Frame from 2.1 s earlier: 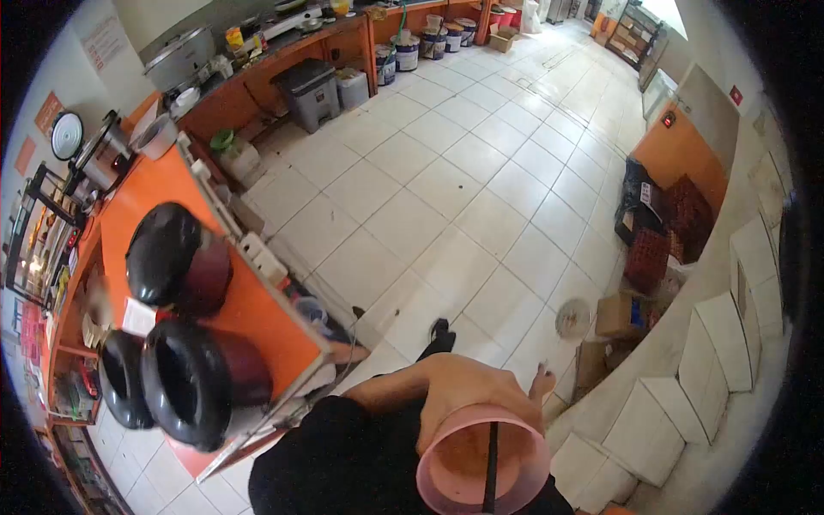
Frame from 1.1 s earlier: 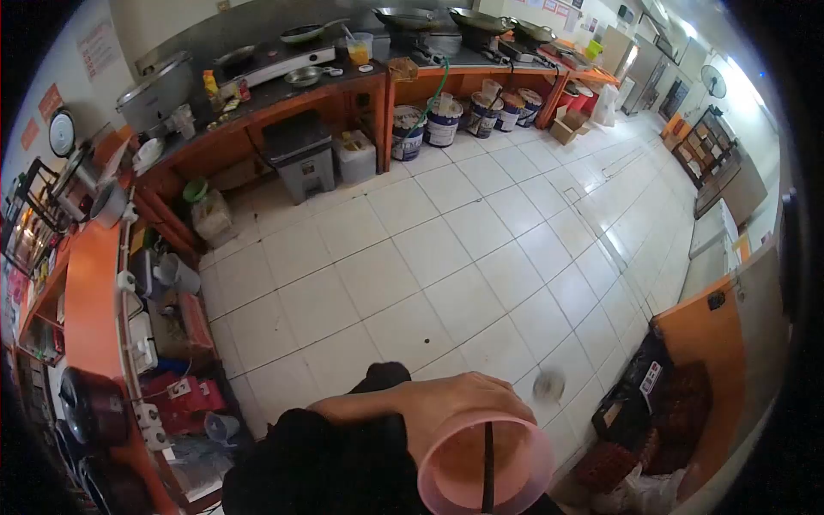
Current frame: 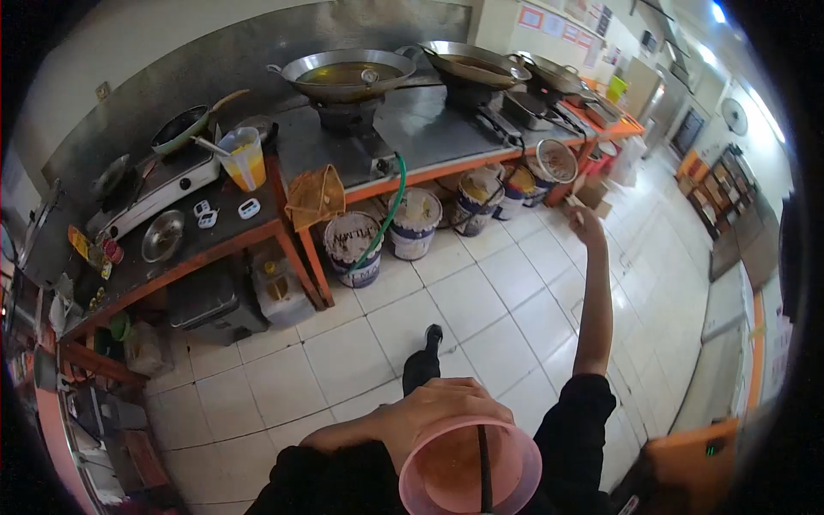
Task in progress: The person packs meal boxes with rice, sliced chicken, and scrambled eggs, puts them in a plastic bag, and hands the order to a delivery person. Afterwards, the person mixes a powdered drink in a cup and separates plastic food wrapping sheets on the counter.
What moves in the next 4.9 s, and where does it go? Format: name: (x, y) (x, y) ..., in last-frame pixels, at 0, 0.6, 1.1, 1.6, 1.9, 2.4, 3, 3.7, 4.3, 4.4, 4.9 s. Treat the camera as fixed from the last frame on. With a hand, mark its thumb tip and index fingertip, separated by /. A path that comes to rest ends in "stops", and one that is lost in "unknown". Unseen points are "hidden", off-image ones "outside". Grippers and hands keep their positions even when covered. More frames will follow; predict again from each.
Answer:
pink plastic cup with straw: (469, 469) (522, 114) (504, 104) (474, 92) (423, 175) (200, 460) (83, 472) (30, 377) (36, 317) (38, 318) (38, 309)
wire mesh strainer: (556, 162) (543, 109) (527, 99) hidden hidden hidden hidden hidden hidden hidden hidden
left hand: (420, 508)/(504, 419) (530, 125)/(519, 105) (504, 111)/(499, 100) (483, 105)/(444, 80) (428, 190)/(368, 154) (239, 449)/(165, 430) (89, 464)/(80, 470) unknown
right hand: (573, 207)/(571, 207) (538, 129)/(538, 128) (544, 124)/(542, 124) (426, 219)/(420, 220) (333, 129)/(306, 134) (203, 462)/(186, 480) (92, 470)/(72, 456) (42, 396)/(38, 379) (38, 329)/(38, 310) (39, 329)/(39, 310) (39, 320)/(39, 299)

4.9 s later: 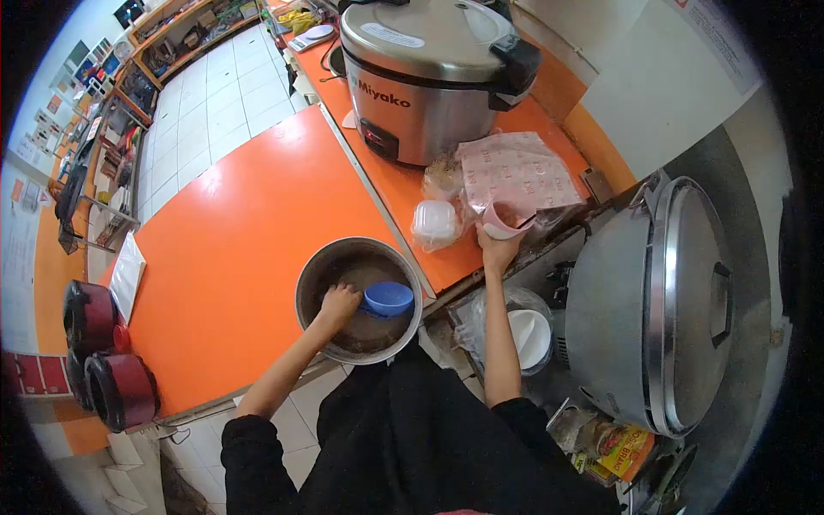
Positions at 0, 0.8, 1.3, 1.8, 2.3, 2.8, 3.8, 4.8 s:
round metal inner pot: (359, 300) (359, 300) (359, 300) (359, 300) (359, 300) (359, 300) (359, 300) (426, 307)
blue plastic rice scoop and paddle: (385, 300) (298, 189) (324, 212) stops
large steel rice cooker lid: (695, 304) (695, 304) (692, 304) hidden (776, 267) (689, 159) (602, 132) (605, 129)
left hand: (350, 304)/(355, 297) (288, 215)/(283, 211) (305, 226)/(304, 228) (286, 257)/(285, 267) (291, 259)/(290, 270) (285, 258)/(285, 265) (267, 271)/(278, 279) (369, 301)/(378, 285)
right hand: (479, 224)/(528, 213) (692, 389)/(697, 364) (727, 287)/(725, 302) unknown

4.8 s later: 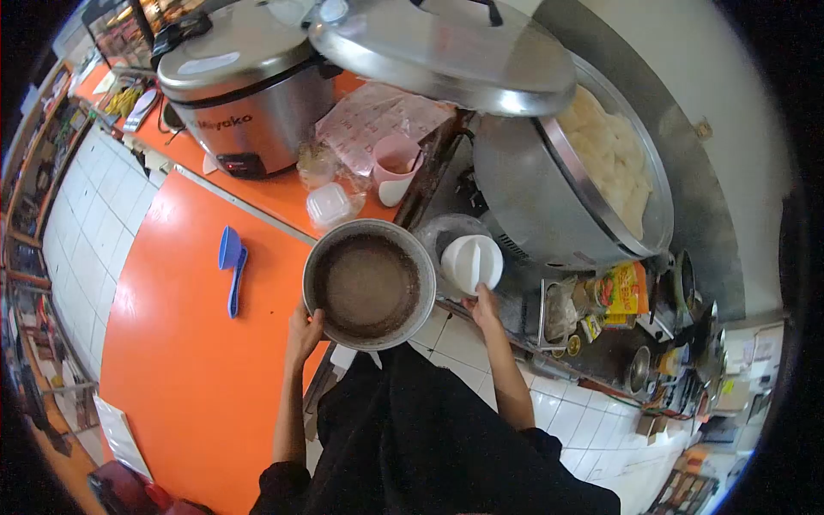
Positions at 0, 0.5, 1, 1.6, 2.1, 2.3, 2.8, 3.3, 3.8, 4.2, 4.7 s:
round metal inner pot: (368, 283) (404, 268) (420, 256) stops
blue plastic rice scoop and paddle: (233, 260) (233, 260) (233, 260) (233, 260) (233, 260) (233, 260) (259, 232) (273, 220) stops
white containers in clear plastic bag: (469, 261) (509, 294) (501, 293) stops
plastic pack of white wrapping sheets: (122, 438) (122, 438) (122, 438) (122, 438) (122, 438) (122, 438) (118, 440) (118, 437) (155, 387) (203, 350) (158, 465)
left hand: (317, 310)/(315, 292) (357, 293)/(354, 275) (361, 277)/(347, 276) (252, 445)/(255, 425) outside (180, 496)/(184, 492) (143, 450)/(128, 445) (139, 444)/(135, 438) (183, 400)/(178, 396) outside outside
right hand: (478, 282)/(473, 282) (509, 326)/(505, 320) (462, 313)/(470, 326) (258, 353)/(251, 333) (249, 470)/(243, 466) (212, 371)/(196, 362) (255, 274)/(243, 259) (132, 253)/(132, 257) (143, 325)/(154, 323) (207, 305)/(196, 295) (125, 508)/(112, 513)

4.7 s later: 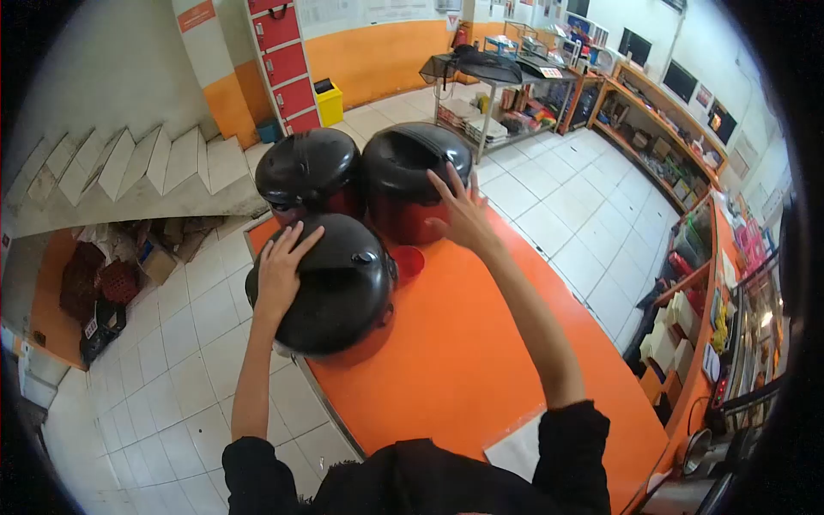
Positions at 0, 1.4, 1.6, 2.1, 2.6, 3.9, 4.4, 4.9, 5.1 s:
plastic pack of white wrapping sheets: (518, 451) (555, 454) (557, 462) (563, 485) (569, 495) outside outside outside outside
left hand: (294, 262)/(318, 229) (330, 330)/(346, 276) outside outside (509, 432)/(506, 424) (502, 472)/(501, 477) (508, 480)/(504, 485) (500, 486)/(504, 490) (499, 484)/(502, 484)
right hand: (433, 222)/(436, 180) (531, 500)/(564, 496) (532, 503)/(547, 507) (543, 506)/(546, 503) (551, 492)/(563, 495) outside outside outside outside

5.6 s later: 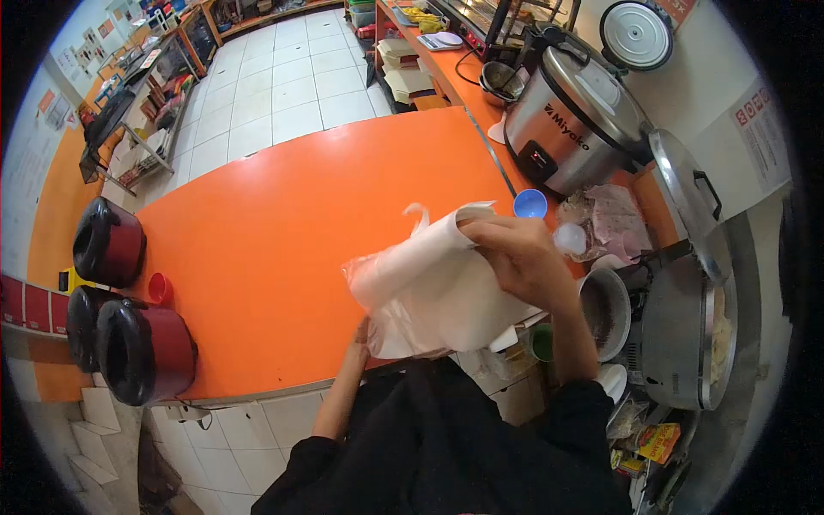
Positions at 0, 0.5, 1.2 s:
plastic pack of white wrapping sheets: (412, 299) (364, 297) (378, 286)
loose stack of white wrapping sheets: (463, 251) (524, 199) (460, 248)
left hand: (369, 306)/(388, 302) (339, 319)/(357, 315) (334, 317)/(340, 310)
right hand: (479, 248)/(460, 232) (604, 214)/(611, 201) (454, 319)/(457, 281)

